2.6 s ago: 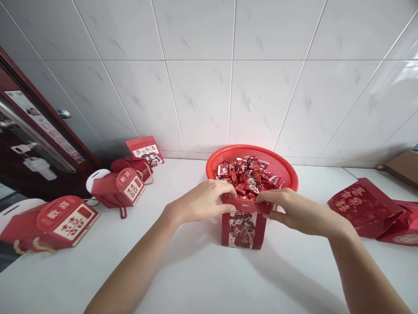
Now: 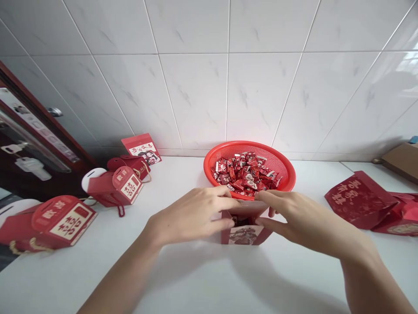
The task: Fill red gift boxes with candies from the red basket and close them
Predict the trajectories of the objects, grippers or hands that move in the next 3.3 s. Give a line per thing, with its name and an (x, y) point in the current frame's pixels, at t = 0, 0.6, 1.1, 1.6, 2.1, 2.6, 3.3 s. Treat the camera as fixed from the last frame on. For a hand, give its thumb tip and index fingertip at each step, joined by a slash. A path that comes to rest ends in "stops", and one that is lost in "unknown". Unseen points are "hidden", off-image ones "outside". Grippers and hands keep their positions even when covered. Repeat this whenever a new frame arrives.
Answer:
red gift box with couple illustration: (244, 225) (244, 220) (243, 219) (243, 217) (243, 218) (302, 228) (340, 199)
left hand: (235, 218)/(245, 213) (237, 205)/(240, 193) (230, 201)/(232, 207) (234, 204)/(232, 203) (234, 195)/(238, 200) (229, 175)/(219, 190) (229, 179)/(234, 175)
right hand: (260, 214)/(265, 218) (263, 205)/(266, 210) (262, 201)/(263, 209) (260, 202)/(264, 212) (258, 200)/(259, 203) (320, 201)/(325, 212) (359, 189)/(357, 191)

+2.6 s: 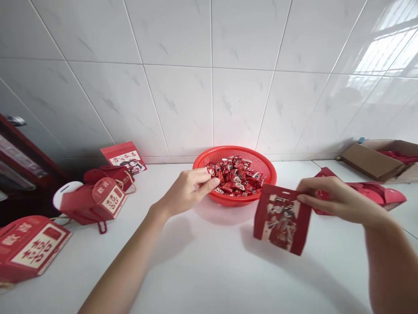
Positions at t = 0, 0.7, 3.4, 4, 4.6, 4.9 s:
red gift box with couple illustration: (282, 220) (311, 193) (320, 190) stops
red gift box with rope handles: (27, 249) (27, 249) (206, 232) (221, 235) (226, 238) (224, 237)
left hand: (218, 179)/(209, 194) (218, 183)/(222, 178) (199, 199)/(190, 218) (202, 214)/(221, 221) (203, 217)/(208, 231) (211, 222)/(204, 231)
right hand: (294, 195)/(299, 204) (324, 183)/(323, 185) (289, 197)/(287, 194) (235, 207)/(226, 217) (235, 233)/(241, 245) (240, 233)/(241, 231)

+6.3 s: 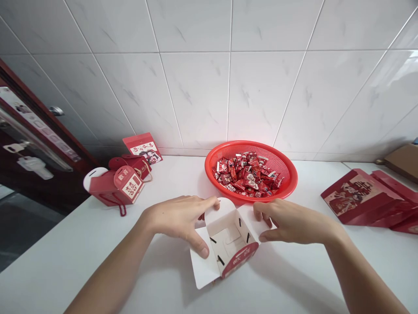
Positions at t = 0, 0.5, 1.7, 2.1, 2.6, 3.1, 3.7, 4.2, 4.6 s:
dark red wrapped candies with round white label: hidden hidden hidden hidden hidden hidden (256, 181) (261, 165) (271, 160)
left hand: (209, 258)/(215, 216) (218, 255)/(212, 225) (222, 184)/(221, 185) (239, 178)/(241, 178) (247, 187)/(245, 185) (247, 191)/(245, 188) (248, 197)/(251, 187) (257, 172)/(257, 162) (250, 150)/(246, 162)
right hand: (264, 236)/(260, 225) (244, 234)/(257, 238) (270, 188)/(270, 194) (266, 184)/(266, 189) (265, 185)/(265, 189) (265, 184)/(264, 188) (265, 183)/(264, 185) (265, 170)/(267, 172) (275, 159)/(280, 167)

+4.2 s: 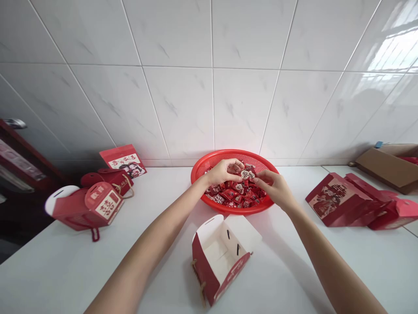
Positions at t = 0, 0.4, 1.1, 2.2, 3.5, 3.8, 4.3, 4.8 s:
dark red wrapped candies with round white label: (247, 174) (256, 169) (261, 167) (253, 167) (258, 165) (256, 164) (256, 164) (264, 159)
left hand: (243, 181)/(243, 171) (236, 160)/(233, 172) unknown
right hand: (251, 179)/(253, 181) (259, 169)/(265, 175) (264, 166)/(269, 173) (259, 167)/(262, 172) (263, 162)/(264, 169) (260, 164)/(262, 169) (257, 168)/(263, 173) (265, 164)/(272, 167)

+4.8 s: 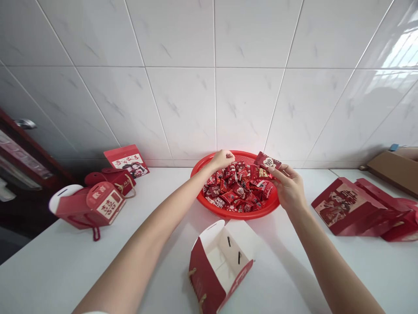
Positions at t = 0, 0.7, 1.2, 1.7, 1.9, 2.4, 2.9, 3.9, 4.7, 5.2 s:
red and white wrapped candy: hidden hidden (237, 169) (238, 169) (239, 170) (243, 158) (235, 166) hidden hidden hidden
left hand: (236, 162)/(233, 163) (238, 165)/(237, 165) (233, 167)/(238, 168) (236, 168)/(240, 166) (238, 169)/(240, 166) (240, 158)/(241, 153) (232, 164)/(235, 161) (221, 186)/(224, 185) (239, 163)/(236, 161) (234, 166)/(237, 164)
right hand: (268, 167)/(276, 170) (269, 166)/(274, 163) (268, 166)/(271, 164) (267, 167)/(271, 166) (266, 167)/(270, 166) (263, 169)/(266, 168) (265, 169)/(269, 169) stops

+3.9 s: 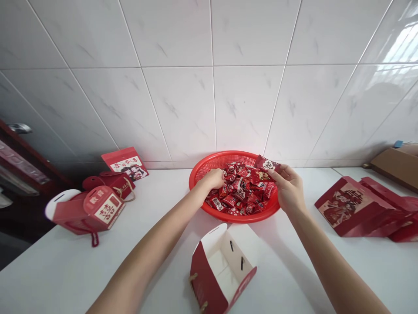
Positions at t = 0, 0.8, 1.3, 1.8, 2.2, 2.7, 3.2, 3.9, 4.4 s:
dark red wrapped candies with round white label: (266, 164) (269, 163) (269, 163) (268, 164) (267, 165) (259, 170) (257, 172) (261, 169) (257, 170)
left hand: (222, 187)/(224, 186) (239, 164)/(236, 162) (234, 166)/(237, 164) (229, 178)/(232, 179) (236, 190)/(238, 185) (248, 155)/(240, 154) (255, 161)/(252, 163) (257, 154)/(248, 161) (252, 157)/(249, 161)
right hand: (267, 168)/(272, 169) (270, 167)/(273, 168) (269, 167)/(271, 166) (268, 167)/(271, 168) (268, 168)/(271, 167) (262, 172)/(263, 166) (259, 173)/(260, 172) stops

